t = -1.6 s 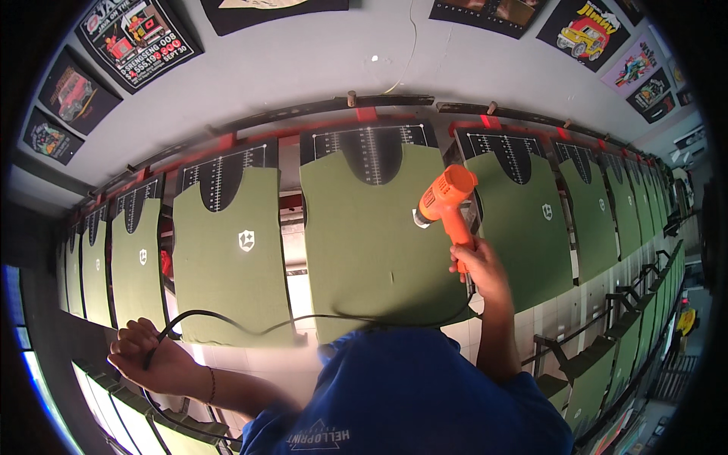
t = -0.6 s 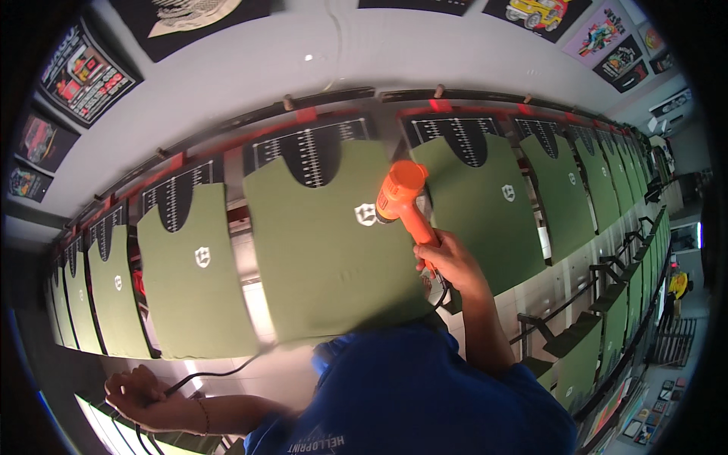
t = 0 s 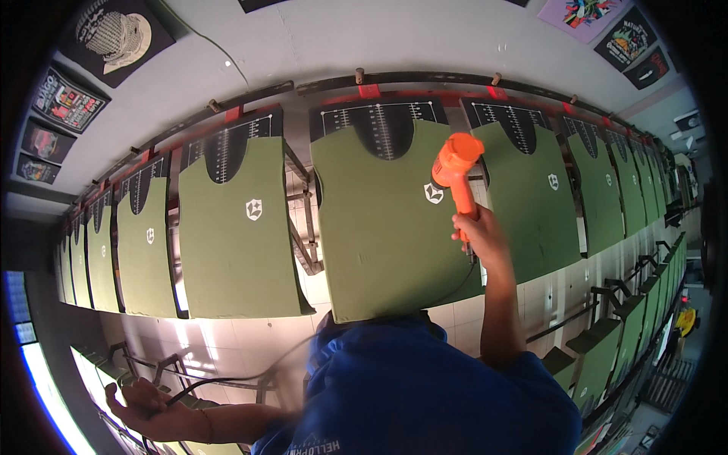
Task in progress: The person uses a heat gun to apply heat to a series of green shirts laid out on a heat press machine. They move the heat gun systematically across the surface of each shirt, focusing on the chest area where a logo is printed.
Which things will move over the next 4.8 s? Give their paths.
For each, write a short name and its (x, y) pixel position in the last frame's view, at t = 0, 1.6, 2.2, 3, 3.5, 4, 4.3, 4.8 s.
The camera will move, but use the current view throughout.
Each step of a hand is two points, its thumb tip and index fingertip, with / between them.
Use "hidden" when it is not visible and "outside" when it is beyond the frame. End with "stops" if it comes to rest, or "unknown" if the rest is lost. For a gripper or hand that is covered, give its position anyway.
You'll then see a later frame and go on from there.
orange heat gun: (458, 171) (461, 186) (499, 172) (577, 167) (580, 167) (579, 171) (578, 174) (583, 178)
black power cord: (280, 361) (313, 342) (437, 327) (544, 285) (548, 268) (523, 270) (450, 272) (448, 295)
left hand: (113, 402)/(107, 375) outside outside (523, 443)/(538, 405) (524, 365)/(544, 330) (498, 228)/(500, 236) (478, 266)/(467, 272) (480, 283)/(469, 298)
right hand: (459, 215)/(458, 218) (469, 232)/(468, 232) (507, 218)/(503, 217) (582, 198)/(578, 199) (585, 197)/(580, 199) (585, 204)/(581, 205) (584, 207)/(580, 207) (589, 210)/(584, 209)

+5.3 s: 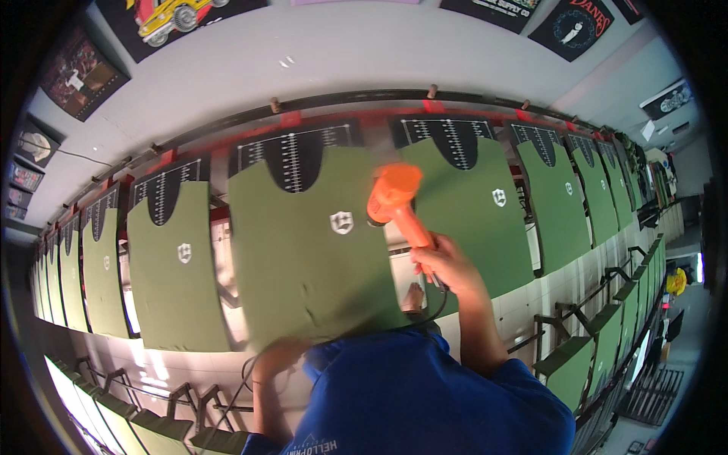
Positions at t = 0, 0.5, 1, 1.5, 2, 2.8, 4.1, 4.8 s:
orange heat gun: (397, 201) (527, 181) (524, 178) (531, 183) (528, 187) (533, 186) (591, 175) (595, 179)
black power cord: (249, 363) (373, 367) (358, 337) (365, 336) (361, 330) (364, 330) (579, 276) (610, 239)
left hand: (312, 345)/(299, 357) (419, 327)/(410, 337) (392, 318)/(392, 326) (394, 310)/(397, 320) (389, 305)/(399, 320) (391, 307)/(397, 324) (635, 385)/(628, 358) (659, 290)/(639, 288)
right hand: (413, 253)/(410, 248) (531, 214)/(527, 215) (531, 208)/(527, 211) (537, 214)/(533, 217) (535, 222)/(532, 223) (540, 221)/(536, 221) (595, 198)/(591, 198) (598, 202)/(593, 203)

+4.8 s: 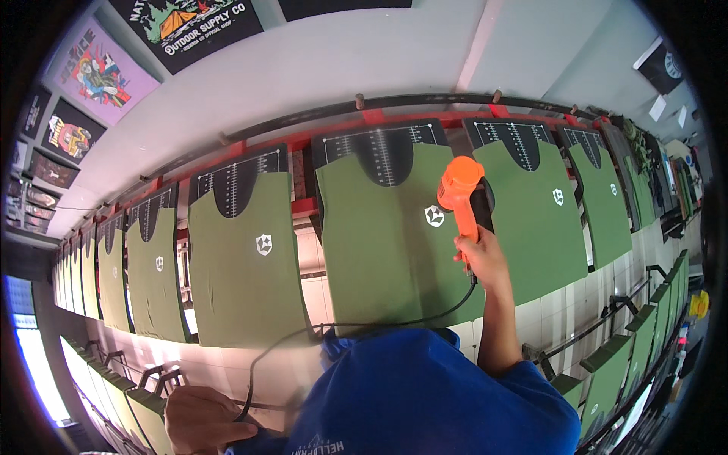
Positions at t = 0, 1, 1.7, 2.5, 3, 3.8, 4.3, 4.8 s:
orange heat gun: (460, 193) (457, 201) (466, 193) (582, 174) (581, 174) (586, 181) (586, 187) (581, 182)
black power cord: (287, 338) (281, 322) (335, 330) (600, 277) (572, 274) (511, 300) (447, 318) (458, 337)
left hand: (164, 452)/(212, 436) (158, 385)/(205, 375) outside/(175, 423) (628, 364)/(604, 354) (579, 287)/(553, 286) (525, 273)/(525, 272) (483, 301)/(476, 304) (491, 307)/(484, 320)
right hand: (459, 238)/(458, 238) (462, 248)/(462, 247) (482, 240)/(480, 237) (588, 206)/(583, 205) (588, 204)/(583, 205) (593, 212)/(589, 211) (594, 220)/(589, 218) (591, 215)/(585, 213)

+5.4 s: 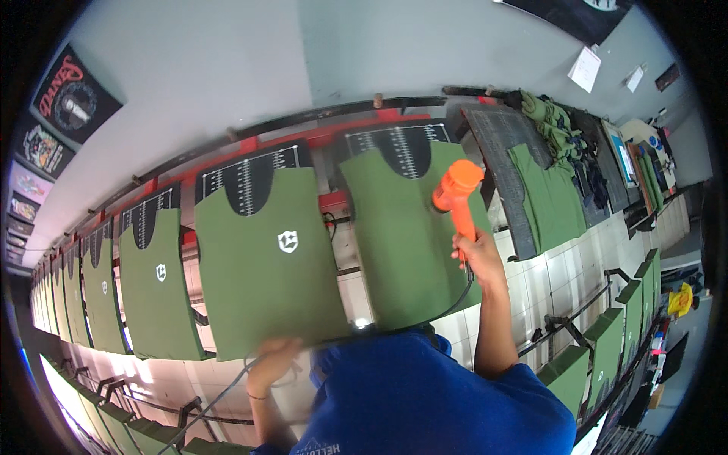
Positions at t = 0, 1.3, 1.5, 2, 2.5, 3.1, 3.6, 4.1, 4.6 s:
orange heat gun: (457, 195) (476, 187) (479, 189) (484, 195) (490, 188) (480, 179) (476, 188) (491, 188) (315, 271)
black power cord: (247, 369) (308, 356) (311, 353) (310, 352) (308, 352) (308, 353) (294, 367) (294, 370) (306, 434)
left hand: (299, 342)/(297, 358) (346, 325)/(353, 332) (348, 325)/(354, 332) (349, 323)/(357, 330) (348, 325)/(354, 331) (349, 324)/(357, 330) (357, 317)/(362, 322) (359, 311)/(362, 313) (348, 391)/(354, 384)
right hand: (452, 239)/(452, 235) (487, 227)/(483, 225) (489, 231)/(486, 229) (495, 236)/(492, 234) (496, 228)/(492, 227) (489, 218)/(485, 216) (490, 224)/(487, 221) (498, 208)/(492, 214) (375, 275)/(345, 291)

